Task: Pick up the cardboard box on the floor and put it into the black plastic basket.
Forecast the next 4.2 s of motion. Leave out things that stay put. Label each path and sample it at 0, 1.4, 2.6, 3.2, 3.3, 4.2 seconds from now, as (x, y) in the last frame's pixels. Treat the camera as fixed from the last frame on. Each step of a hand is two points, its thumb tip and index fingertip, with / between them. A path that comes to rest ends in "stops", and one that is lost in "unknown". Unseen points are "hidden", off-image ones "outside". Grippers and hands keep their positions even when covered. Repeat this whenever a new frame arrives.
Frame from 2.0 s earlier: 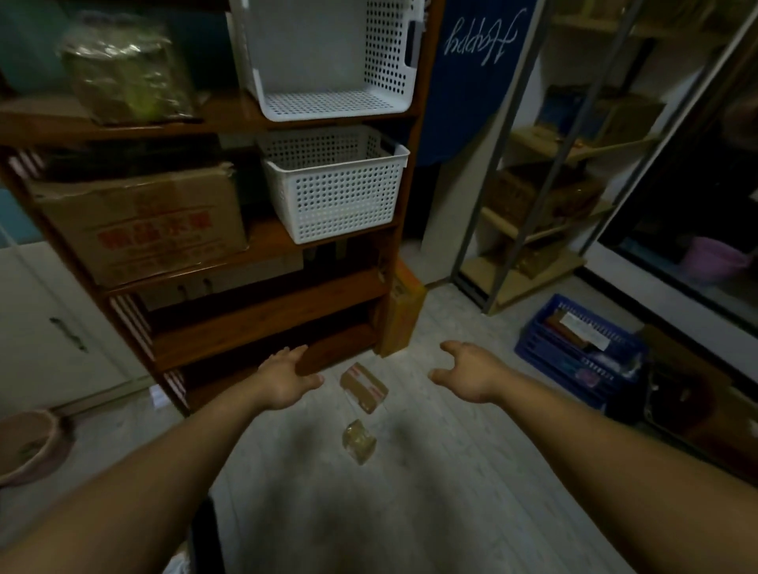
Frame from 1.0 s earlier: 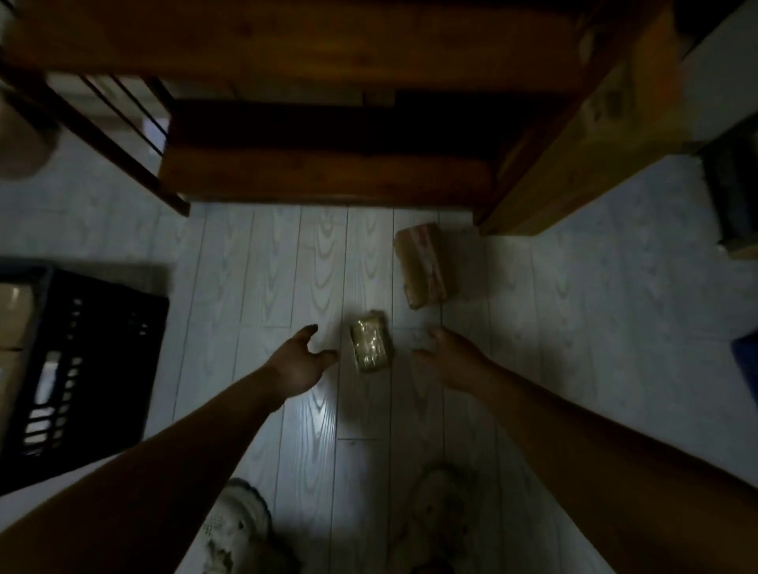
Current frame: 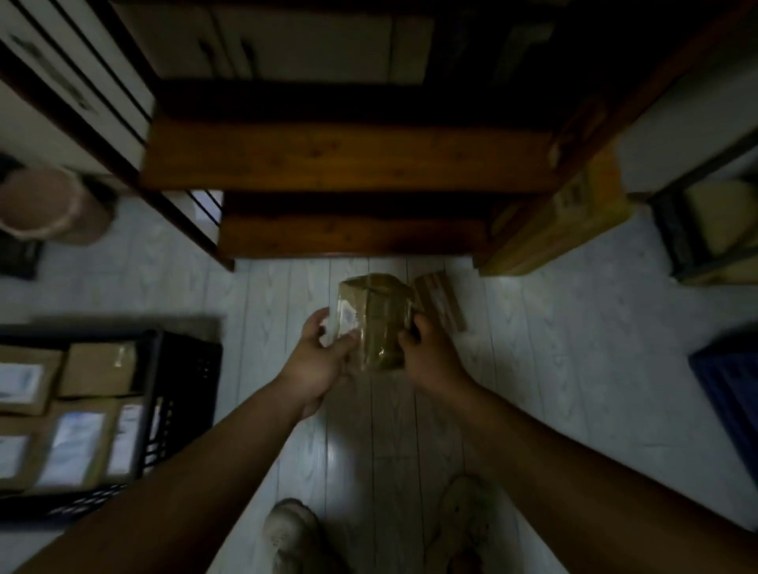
small tape-wrapped cardboard box with white label: (374, 321) hidden outside (69, 465) (87, 469) (99, 462)

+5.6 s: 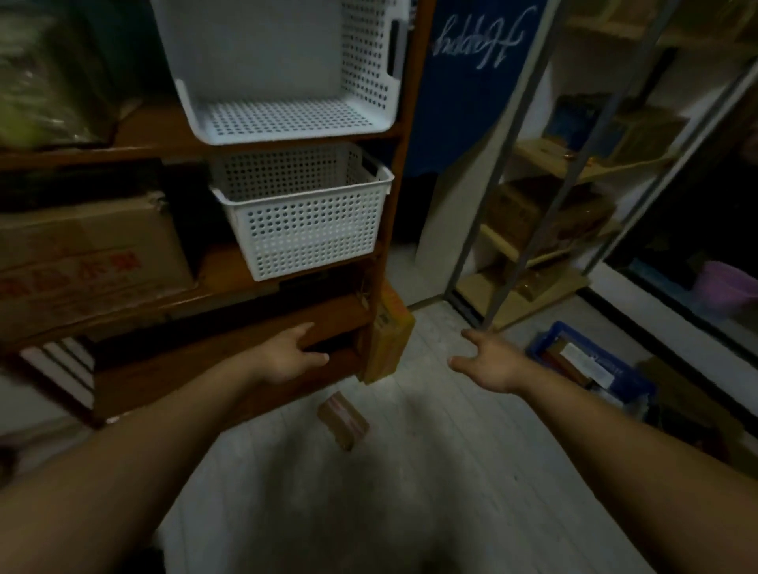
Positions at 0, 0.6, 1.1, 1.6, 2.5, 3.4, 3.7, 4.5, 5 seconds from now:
flat cardboard box with red and white tape: (342, 420) (342, 420) (342, 420) (343, 421) (261, 347) outside outside outside outside
left hand: (330, 351)/(312, 320) (350, 395)/(323, 385) (339, 428)/(322, 425) (349, 432)/(343, 432) (267, 380)/(228, 354) unknown
right hand: (443, 355)/(463, 326) (411, 370)/(412, 356) (362, 416)/(365, 410) (358, 433)/(361, 426) (307, 368)/(305, 342) outside outside outside outside

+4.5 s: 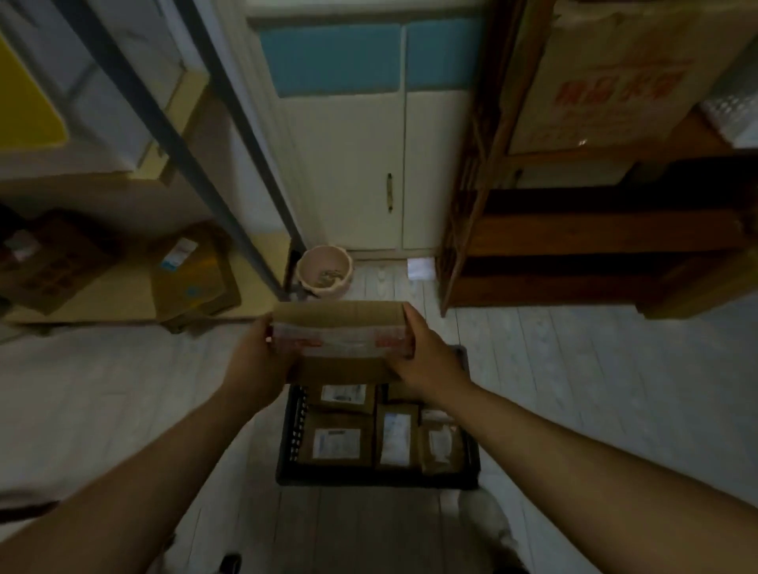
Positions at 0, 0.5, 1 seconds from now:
flat cardboard box with red and white tape: (342, 340) (323, 425) (336, 448)
left hand: (301, 343)/(297, 322) (309, 428)/(310, 403) (325, 450)/(321, 418)
right hand: (380, 347)/(388, 304) (359, 428)/(367, 399) (358, 454)/(364, 423)

